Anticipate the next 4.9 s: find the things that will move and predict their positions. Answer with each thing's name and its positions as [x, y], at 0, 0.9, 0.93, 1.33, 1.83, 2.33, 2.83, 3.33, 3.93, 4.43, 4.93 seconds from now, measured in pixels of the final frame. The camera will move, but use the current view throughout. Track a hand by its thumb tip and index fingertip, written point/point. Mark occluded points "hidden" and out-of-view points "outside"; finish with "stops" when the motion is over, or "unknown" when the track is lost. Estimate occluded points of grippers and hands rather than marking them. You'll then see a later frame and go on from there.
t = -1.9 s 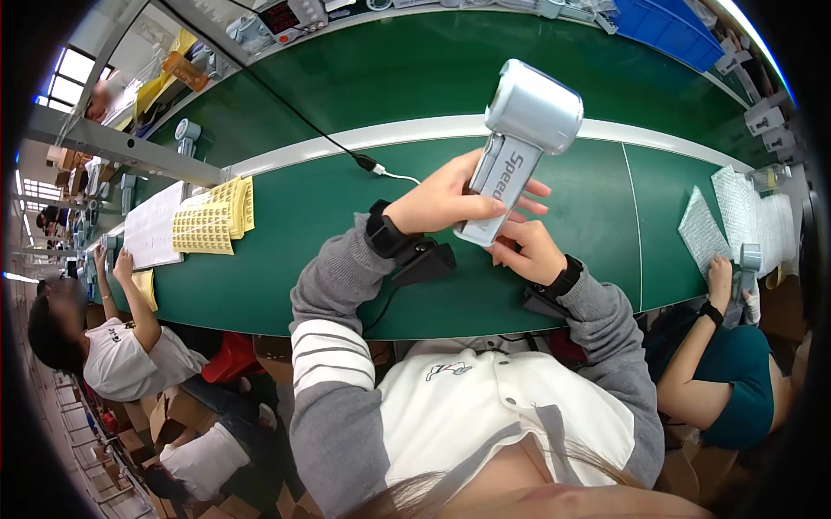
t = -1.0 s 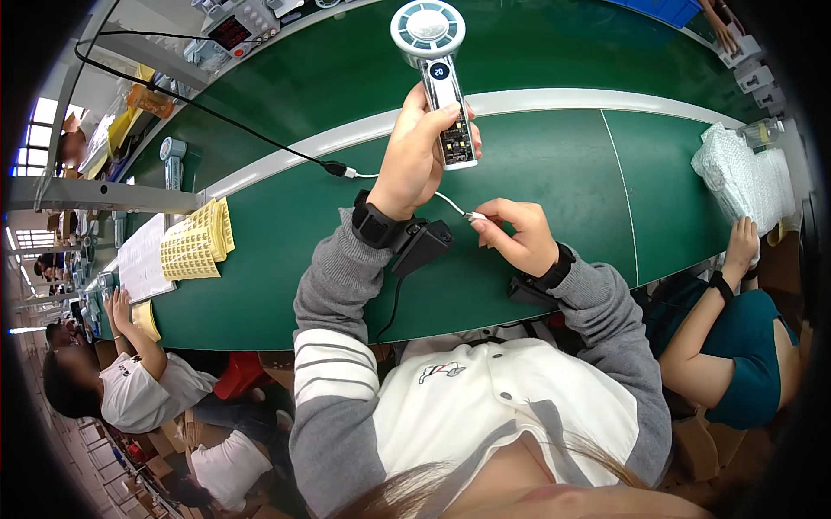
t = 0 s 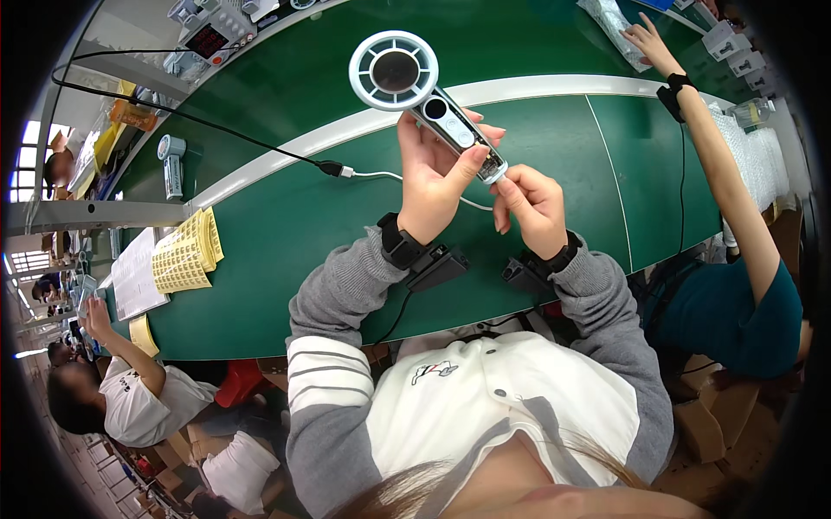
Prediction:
light blue handheld fan: [431, 108] [147, 438] [149, 449] [290, 489] [661, 93] [648, 145] [772, 206] stops
light blue handheld fan: [171, 163] [171, 163] [171, 163] [171, 163] [171, 163] [171, 163] [171, 163] [171, 163] [223, 108] [44, 240] [446, 76]
white USB charging cable: [400, 178] [418, 179] [419, 180] [418, 176] [448, 217] [399, 212] [430, 209] [437, 168] [418, 171] [429, 170] [454, 180]
left hand: [481, 148]/[441, 100] [138, 445]/[86, 382] [136, 454]/[81, 399] [168, 476]/[150, 489] [458, 103]/[411, 40] [647, 152]/[645, 103] [526, 57]/[509, 46] [174, 141]/[182, 142] [253, 102]/[248, 114] [176, 148]/[174, 80] [447, 103]/[452, 75]
right hand: [505, 183]/[495, 189] [485, 193]/[483, 193] [486, 193]/[483, 193] [485, 192]/[480, 191] [460, 249]/[464, 244] [458, 295]/[449, 283] [457, 254]/[456, 244] [520, 156]/[513, 145] [502, 161]/[494, 151] [510, 168]/[500, 156] [514, 190]/[504, 179]

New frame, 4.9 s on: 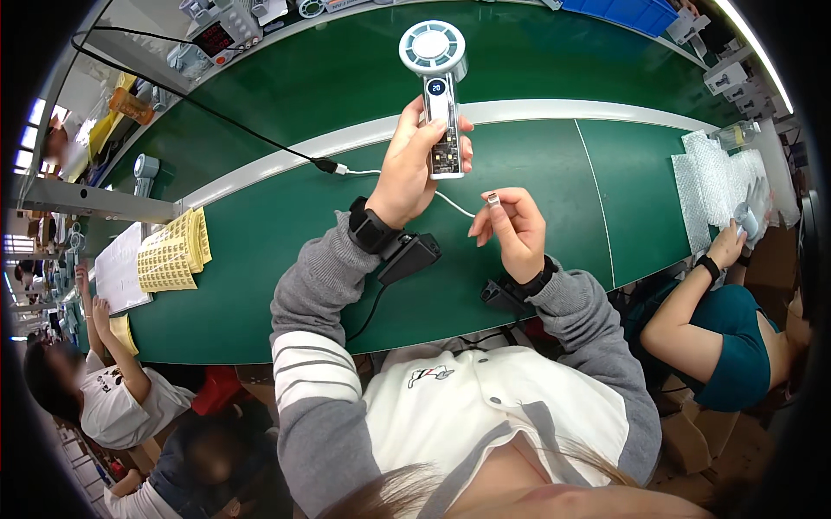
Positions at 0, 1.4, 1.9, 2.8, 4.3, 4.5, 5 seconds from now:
light blue handheld fan: [439, 95] [418, 120] [209, 438] [504, 152] hidden hidden hidden
light blue handheld fan: [144, 175] [144, 175] [144, 175] [144, 175] [144, 175] [144, 175] [180, 128]
white USB charging cable: [439, 195] [432, 180] [413, 189] [424, 247] [406, 186] [403, 187] [400, 192]
left hand: [437, 120]/[444, 94] [444, 124]/[424, 97] [126, 459]/[80, 379] [520, 155]/[510, 98] [161, 133]/[164, 135] [205, 134]/[195, 139] [228, 119]/[212, 134]
right hand: [496, 206]/[487, 196] [489, 199]/[488, 199] [485, 204]/[481, 202] [444, 281]/[446, 277] [472, 206]/[467, 203] stops

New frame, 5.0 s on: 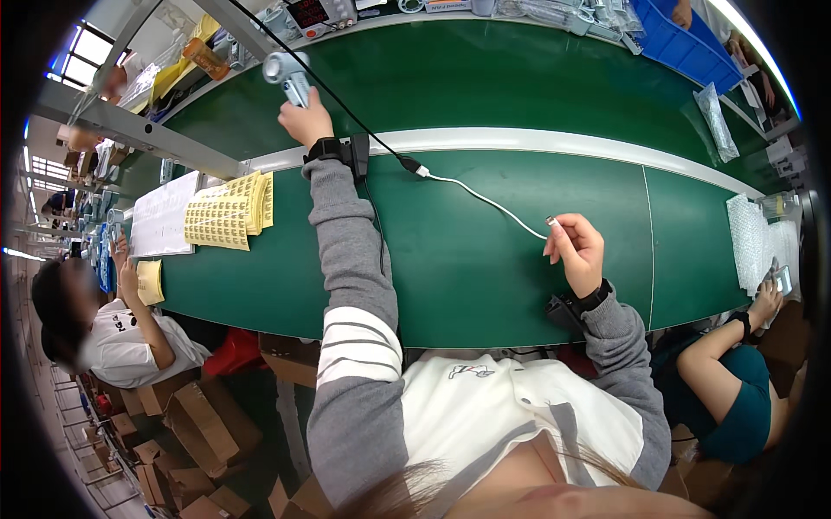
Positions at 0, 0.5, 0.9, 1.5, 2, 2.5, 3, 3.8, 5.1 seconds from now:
light blue handheld fan: [292, 80] [374, 56] [532, 93] [559, 137] [545, 143] [466, 111] [220, 408] [653, 220] hidden
white USB charging cable: [491, 202] [494, 202] [507, 201] [479, 178] [487, 184] [519, 191] [501, 203] [473, 220] [505, 223]
left hand: [318, 91]/[296, 102] [403, 59]/[385, 30] [533, 116]/[543, 100] [571, 179]/[559, 131] [574, 191]/[552, 141] [507, 128]/[466, 72] [207, 452]/[112, 323] [662, 227]/[670, 183] [369, 151]/[372, 154]
right hand: [556, 227]/[549, 225] [554, 225]/[548, 223] [559, 223]/[555, 218] [568, 225]/[563, 219] [574, 217]/[568, 216] [567, 222]/[567, 218] unknown

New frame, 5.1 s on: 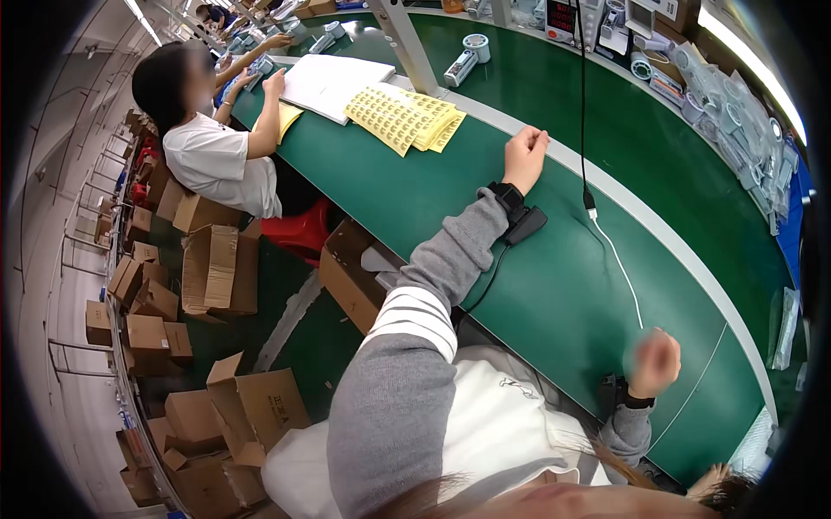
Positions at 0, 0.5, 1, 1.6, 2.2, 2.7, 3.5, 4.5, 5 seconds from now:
light blue handheld fan: [467, 60] [467, 60] [467, 60] [492, 24] [696, 213] [691, 246] [686, 254] [313, 237] [610, 198]
white USB charging cable: [623, 275] [628, 277] [624, 275] [623, 278] [630, 283] [619, 253] [614, 261] [616, 281] [613, 282]
left hand: [547, 139]/[547, 144] [563, 149]/[559, 149] [503, 82]/[477, 72] [494, 43]/[490, 44] [687, 247]/[690, 230] [676, 269]/[680, 258] [670, 295]/[669, 258] [333, 220]/[353, 88] [545, 205]/[536, 107]
right hand: [655, 341]/[653, 333] [665, 340]/[664, 333] [666, 334]/[662, 328] [665, 334]/[661, 328] [654, 332]/[652, 327] [648, 330]/[647, 325] [654, 324]/[647, 323] [644, 329]/[641, 327] [639, 330]/[636, 328]

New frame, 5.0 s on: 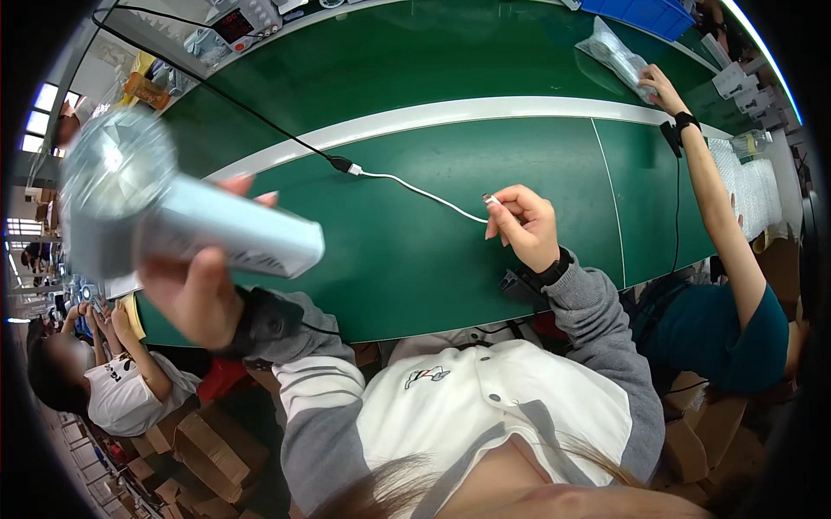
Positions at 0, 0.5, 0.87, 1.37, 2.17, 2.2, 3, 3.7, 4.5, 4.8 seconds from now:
light blue handheld fan: [175, 218] [606, 132] [611, 134] [711, 200] stops
white USB charging cable: [427, 195] [385, 196] [392, 187] [426, 226] [360, 179] [362, 178] [350, 206] [349, 182] [374, 194] [372, 197]
left hand: [207, 253]/[167, 173] [598, 152]/[595, 93] [615, 165]/[608, 120] [493, 154]/[493, 128] [458, 144]/[458, 134] [456, 142]/[457, 137] [497, 209]/[476, 230] [480, 215]/[450, 225] [463, 151]/[474, 138] [432, 135]/[444, 127]
right hand: [494, 206]/[490, 206] [458, 287]/[460, 284] [453, 282]/[450, 277] [481, 196]/[468, 242] [494, 134]/[450, 143] [497, 133]/[452, 141] [476, 170]/[412, 199] [470, 178]/[410, 169] [458, 177]/[446, 178] [451, 170]/[439, 174]

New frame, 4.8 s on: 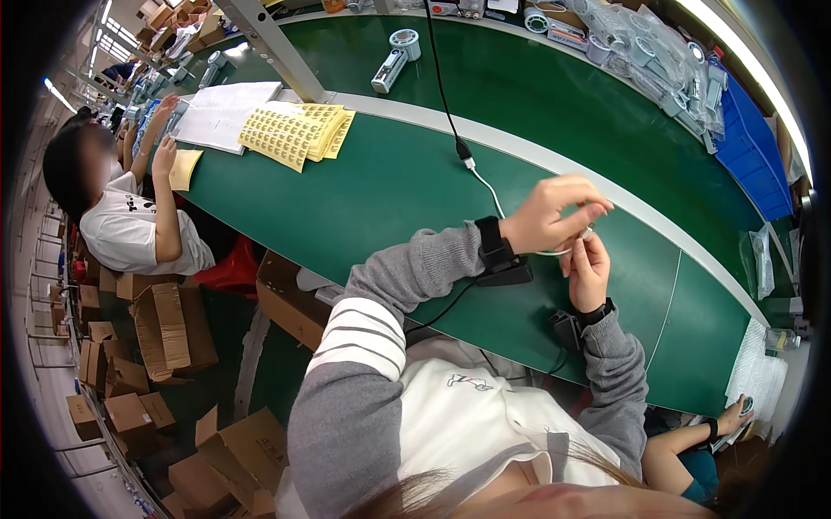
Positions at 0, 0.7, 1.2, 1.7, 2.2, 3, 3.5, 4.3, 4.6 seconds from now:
light blue handheld fan: [396, 60] [422, 57] [360, 31] [571, 149] [570, 171] [576, 178] [571, 169] [248, 333] [213, 325]
white USB charging cable: [501, 214] [529, 229] [538, 225] [559, 235] [550, 241] [525, 201] [547, 239] [536, 218] [529, 216]
left hand: [599, 212]/[607, 208] [425, 68]/[404, 70] [392, 38]/[394, 27] [572, 170]/[582, 163] [571, 192]/[581, 180] [581, 211]/[578, 188] [594, 183]/[585, 176] [193, 288]/[384, 42] [152, 350]/[163, 121]
right hand: [580, 238]/[568, 234] [600, 231]/[588, 230] [608, 228]/[596, 224] [617, 246]/[606, 234] [586, 255]/[573, 250] [579, 253]/[566, 260] [573, 254]/[566, 254] [572, 248]/[560, 249] unknown

